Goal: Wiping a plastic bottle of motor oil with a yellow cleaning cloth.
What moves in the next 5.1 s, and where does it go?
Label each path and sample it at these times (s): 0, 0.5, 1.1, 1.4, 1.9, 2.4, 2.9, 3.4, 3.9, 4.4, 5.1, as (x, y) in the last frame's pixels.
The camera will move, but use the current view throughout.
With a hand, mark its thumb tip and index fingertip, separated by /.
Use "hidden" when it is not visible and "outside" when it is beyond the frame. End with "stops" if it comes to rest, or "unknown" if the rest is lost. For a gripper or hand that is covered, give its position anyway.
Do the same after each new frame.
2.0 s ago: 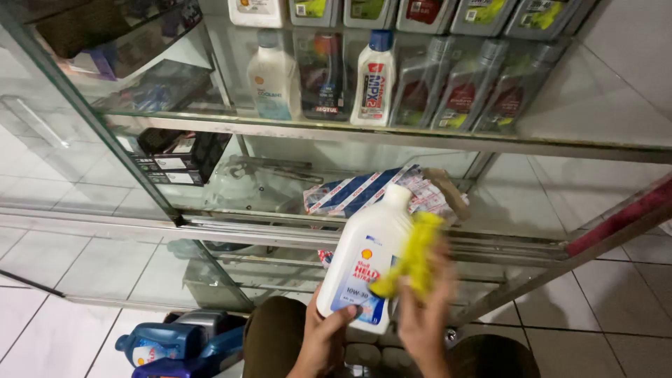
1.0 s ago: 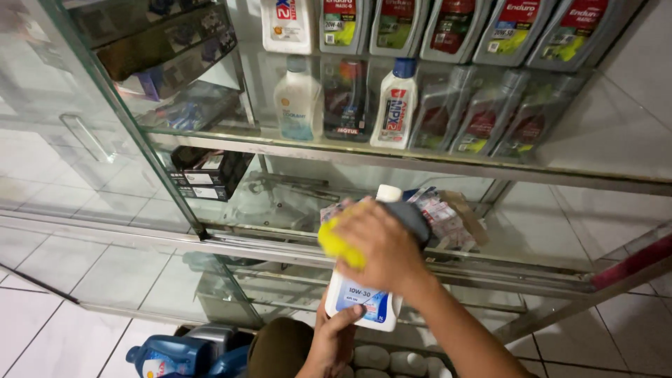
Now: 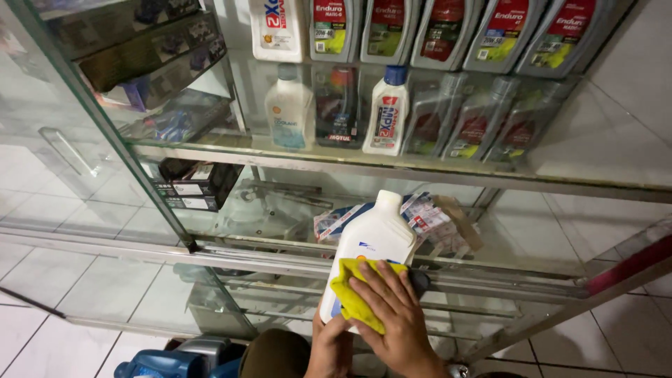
white Shell Helix motor oil bottle: (370, 260) (361, 254) (372, 266) (377, 257) (370, 253) (366, 266) (368, 270) (372, 279) (385, 292) (380, 290) (373, 305)
yellow and grey cleaning cloth: (370, 291) (356, 263) (373, 251) (377, 277) (362, 281) (352, 235) (390, 245) (424, 259) (433, 233) (394, 281) (383, 253)
left hand: (350, 322)/(346, 285) (346, 311)/(343, 285) (367, 321)/(361, 289) (364, 319)/(361, 290) (355, 321)/(353, 293) (358, 316)/(354, 295) (362, 323)/(356, 288) (367, 343)/(360, 302) (378, 356)/(367, 305) (371, 361)/(361, 299) (373, 367)/(361, 301)
right hand: (351, 320)/(353, 280) (326, 299)/(321, 257) (354, 282)/(344, 244) (362, 304)/(350, 275) (337, 327)/(326, 282) (311, 256)/(313, 225) (382, 263)/(396, 226) (433, 273)/(411, 265) (437, 254)/(429, 236) (377, 318)/(373, 275) (346, 282)/(358, 247)

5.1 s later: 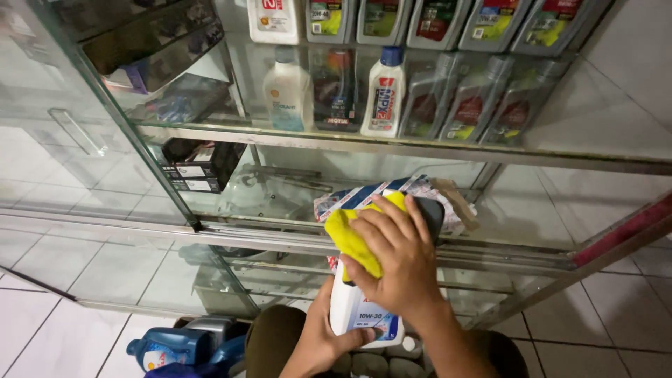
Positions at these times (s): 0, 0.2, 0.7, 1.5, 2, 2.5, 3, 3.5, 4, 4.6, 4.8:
white Shell Helix motor oil bottle: (368, 281) (374, 267) (362, 260) (357, 271) (350, 256) (363, 270) (362, 284) (364, 269) (368, 275) (370, 284) (374, 297)
yellow and grey cleaning cloth: (376, 229) (352, 278) (340, 260) (384, 233) (350, 267) (345, 259) (359, 231) (386, 283) (375, 321) (376, 311) (375, 312)
left hand: (367, 339)/(356, 277) (364, 337)/(353, 277) (348, 327)/(338, 305) (357, 336)/(348, 280) (343, 329)/(330, 267) (355, 335)/(351, 298) (360, 337)/(350, 292) (361, 342)/(350, 277) (351, 339)/(347, 286) (352, 355)/(348, 312) (359, 368)/(352, 318)
right hand: (340, 257)/(351, 223) (318, 324)/(316, 283) (309, 304)/(308, 265) (380, 252)/(392, 213) (342, 305)/(339, 258) (322, 301)/(316, 267) (331, 258)/(337, 227) (378, 312)/(393, 269) (361, 353)/(369, 317) (359, 353)/(360, 306) (366, 347)/(361, 302)

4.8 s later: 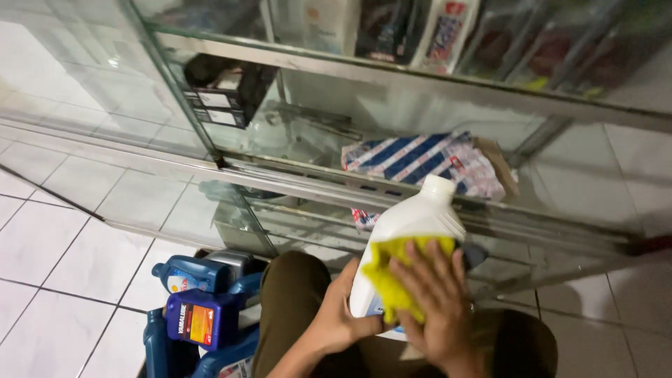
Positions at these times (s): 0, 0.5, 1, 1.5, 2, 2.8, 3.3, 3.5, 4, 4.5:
white Shell Helix motor oil bottle: (407, 257) (395, 248) (393, 239) (385, 218) (391, 219) (407, 250) (417, 250) (416, 258) (414, 251) (398, 225)
yellow and grey cleaning cloth: (407, 273) (371, 277) (367, 265) (415, 212) (453, 187) (471, 218) (452, 262) (483, 228) (438, 247) (401, 213)
left hand: (384, 325)/(381, 275) (384, 322)/(378, 269) (383, 306)/(377, 256) (376, 286)/(365, 237) (379, 288)/(373, 226) (397, 314)/(389, 246) (401, 319)/(396, 244) (408, 316)/(398, 251) (393, 292)/(387, 267) (380, 290)/(372, 230)
right hand: (394, 307)/(394, 261) (354, 324)/(341, 276) (343, 311)/(336, 265) (405, 240)/(425, 197) (464, 214)/(446, 202) (459, 248)/(480, 198) (440, 285)/(464, 247) (455, 264)/(485, 245) (414, 280)/(439, 234) (357, 259)/(366, 207)

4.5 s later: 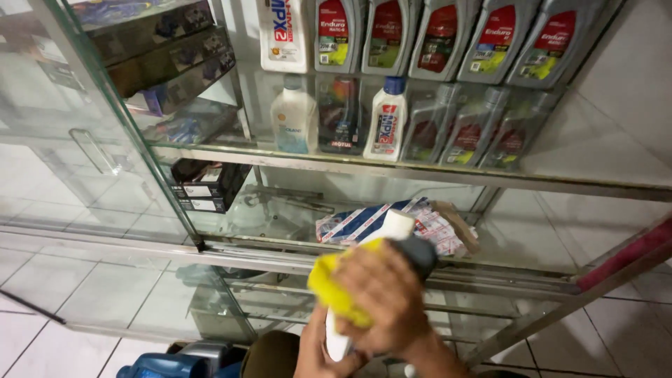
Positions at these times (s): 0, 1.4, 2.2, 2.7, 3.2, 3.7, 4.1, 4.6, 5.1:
white Shell Helix motor oil bottle: (370, 289) (363, 324) (355, 299) (372, 305) (367, 294) (372, 287) (363, 285) (344, 281) (339, 292)
yellow and grey cleaning cloth: (362, 275) (390, 275) (396, 303) (428, 262) (415, 273) (362, 311) (401, 280) (420, 281) (418, 275)
left hand: (361, 355)/(347, 297) outside/(350, 333) (351, 371)/(340, 317) outside/(357, 313) (363, 366)/(352, 304) (362, 361)/(358, 325) (364, 354)/(346, 304) (380, 359)/(353, 306) (322, 310)/(311, 280)
right hand: (331, 319)/(334, 273) (364, 314)/(369, 275) (383, 332)/(404, 289) (431, 290)/(411, 278) (408, 296)/(399, 279) (357, 355)/(339, 313) (391, 301)/(400, 263) (401, 311)/(403, 283) (399, 302)/(403, 278)

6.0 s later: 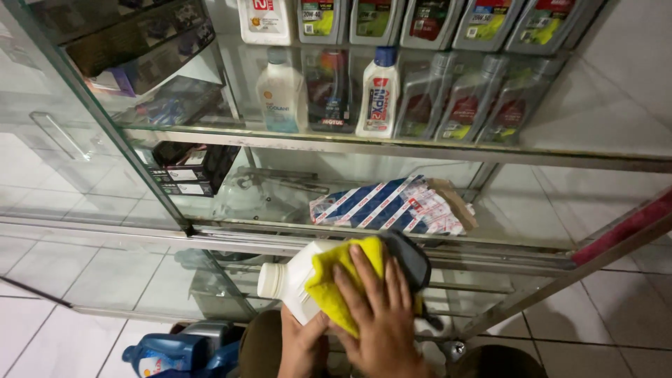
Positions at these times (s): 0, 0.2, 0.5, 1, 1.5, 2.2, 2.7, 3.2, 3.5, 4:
white Shell Helix motor oil bottle: (334, 281) (330, 290) (330, 289) (343, 271) (323, 278) (322, 283) (355, 311) (332, 288) (335, 296) (314, 294)
yellow and grey cleaning cloth: (360, 279) (368, 258) (409, 265) (404, 320) (367, 308) (359, 324) (389, 257) (358, 325) (353, 297) (353, 336)
left hand: (331, 314)/(319, 281) (328, 320)/(316, 278) (309, 319)/(306, 277) (354, 319)/(354, 285) (321, 323)/(332, 277) (298, 317)/(322, 291) (343, 347)/(351, 306) (317, 320)/(322, 285) (314, 315)/(329, 293) (291, 323)/(311, 304)
right hand: (329, 318)/(341, 266) (360, 268)/(366, 252) (396, 316)/(401, 254) (373, 332)/(399, 303) (356, 336)/(366, 282) (356, 325)/(360, 301) (384, 273)/(379, 257) (360, 315)/(356, 305) (342, 322)/(348, 283) (352, 357)/(346, 322)

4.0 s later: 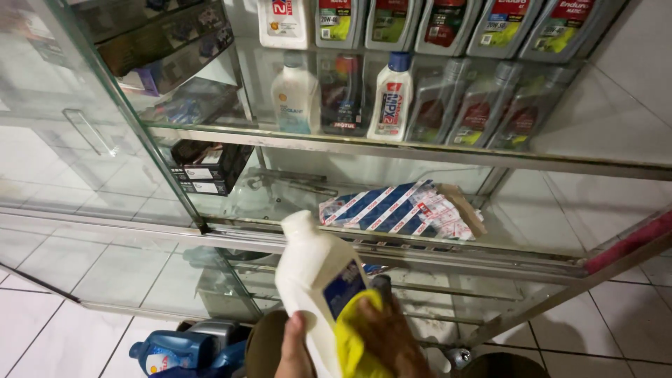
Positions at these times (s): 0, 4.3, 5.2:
white Shell Helix motor oil bottle: (321, 292) (326, 288) (359, 307)
yellow and grey cleaning cloth: (360, 334) (369, 328) (409, 295)
left hand: (298, 319)/(317, 302) (327, 319)/(333, 296) (339, 342)/(347, 311)
right hand: (359, 354)/(354, 319) (357, 331)/(368, 298) (395, 311)/(397, 293)

